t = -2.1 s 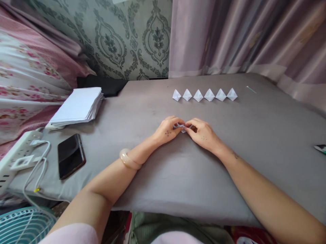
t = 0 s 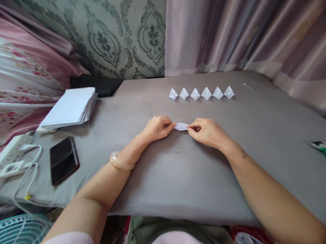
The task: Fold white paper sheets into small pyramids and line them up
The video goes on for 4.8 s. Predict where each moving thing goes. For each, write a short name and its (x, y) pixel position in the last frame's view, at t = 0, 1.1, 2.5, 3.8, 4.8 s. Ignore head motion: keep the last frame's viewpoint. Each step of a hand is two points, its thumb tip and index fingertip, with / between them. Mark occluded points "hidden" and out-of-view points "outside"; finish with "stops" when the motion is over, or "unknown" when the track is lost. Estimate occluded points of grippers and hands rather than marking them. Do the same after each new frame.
left hand: (175, 125)/(171, 130) (173, 127)/(178, 128) (177, 129)/(177, 130) (177, 121)/(181, 118) (178, 127)/(184, 125)
right hand: (191, 129)/(188, 131) (191, 129)/(186, 130) (187, 130)/(184, 132) (183, 125)/(181, 122) (184, 127)/(182, 132)

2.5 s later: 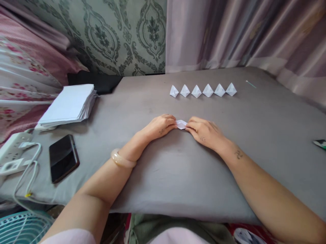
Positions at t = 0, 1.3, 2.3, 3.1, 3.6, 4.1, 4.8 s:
small white folded paper pyramid: (181, 125) (178, 124) (181, 130) (179, 124) (173, 119) stops
left hand: (178, 127)/(177, 128) (178, 119)/(181, 116) (179, 125)/(184, 123) (178, 120)/(179, 121) (169, 116)/(173, 113) (171, 116)/(174, 115) (169, 113)/(169, 118)
right hand: (187, 128)/(185, 130) (183, 123)/(182, 120) (184, 125)/(183, 130) (183, 125)/(177, 125) (184, 125)/(178, 121) (177, 132)/(175, 132) (176, 130)/(174, 131)

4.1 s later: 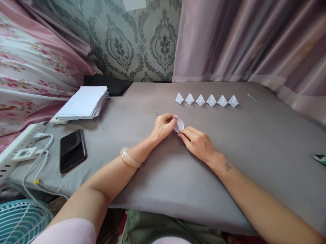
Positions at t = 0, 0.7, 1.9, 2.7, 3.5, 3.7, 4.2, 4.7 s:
small white folded paper pyramid: (179, 124) (177, 124) (170, 97) stops
left hand: (176, 120)/(179, 120) (174, 117)/(175, 122) (157, 107)/(160, 111) (159, 110)/(162, 111) (139, 108)/(141, 110) (103, 99)/(105, 98) (70, 110)/(69, 104) (83, 107)/(80, 103)
right hand: (181, 135)/(179, 135) (181, 133)/(178, 134) (170, 102)/(169, 105) (171, 105)/(171, 102) (169, 137)/(168, 138) stops

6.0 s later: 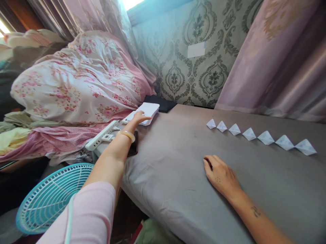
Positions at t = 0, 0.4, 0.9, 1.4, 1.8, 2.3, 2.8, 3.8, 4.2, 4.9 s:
white paper sheet: (147, 111) (148, 112) (144, 114) (214, 138) (214, 154) (217, 154) (220, 153) (221, 151) (221, 152) (221, 155)
left hand: (150, 118)/(144, 113) (150, 117)/(145, 114) (150, 110)/(151, 108) (198, 125)/(197, 127) (193, 144)/(192, 140) (190, 152)/(199, 151) (198, 155)/(202, 154) (199, 156)/(195, 157) (205, 158)/(211, 154) (220, 168)/(217, 159)
right hand: (206, 161)/(204, 161) (206, 161)/(204, 161) (206, 161)/(204, 161) (224, 152)/(214, 154) (222, 159)/(222, 160) (230, 158)/(226, 158) (231, 165)/(228, 166) (218, 170)/(214, 158) (215, 172)/(213, 158) (232, 164)/(229, 157)

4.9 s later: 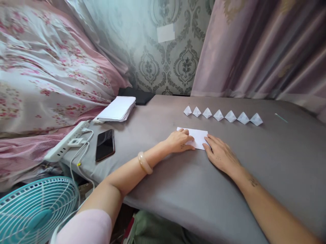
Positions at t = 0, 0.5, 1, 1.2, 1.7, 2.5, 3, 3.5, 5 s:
white paper sheet: (194, 138) (194, 126) (197, 143) (196, 143) (197, 139) (196, 136) (196, 137) (195, 137) (198, 138)
left hand: (195, 149)/(193, 142) (183, 125)/(184, 125) (181, 139)/(186, 136) (179, 141)/(186, 138) (185, 144)/(186, 145) (188, 139)/(184, 142) (186, 139)/(184, 142) (185, 139)/(187, 136) (186, 143)/(185, 141)
right hand: (205, 144)/(203, 138) (222, 130)/(213, 130) (204, 142)/(203, 139) (205, 142)/(202, 141) (208, 142)/(206, 145) (191, 152)/(191, 139) unknown

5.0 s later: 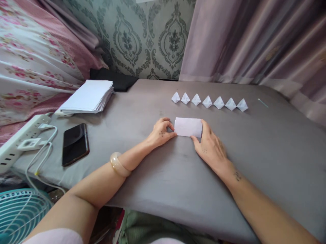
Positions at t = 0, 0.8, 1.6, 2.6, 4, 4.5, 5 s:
white paper sheet: (188, 127) (183, 124) (182, 125) (182, 123) (185, 123) (182, 121) (180, 125)
left hand: (175, 134)/(173, 131) (174, 132)/(176, 133) (174, 136)/(178, 136) (175, 129)/(173, 132) (173, 129)/(180, 128) (164, 129)/(176, 123) (172, 134)/(176, 136)
right hand: (195, 135)/(202, 120) (195, 134)/(189, 127) (193, 140)/(187, 137) (193, 131)/(195, 135) (181, 141)/(181, 134) (182, 139)/(184, 130) (186, 135)/(184, 129)

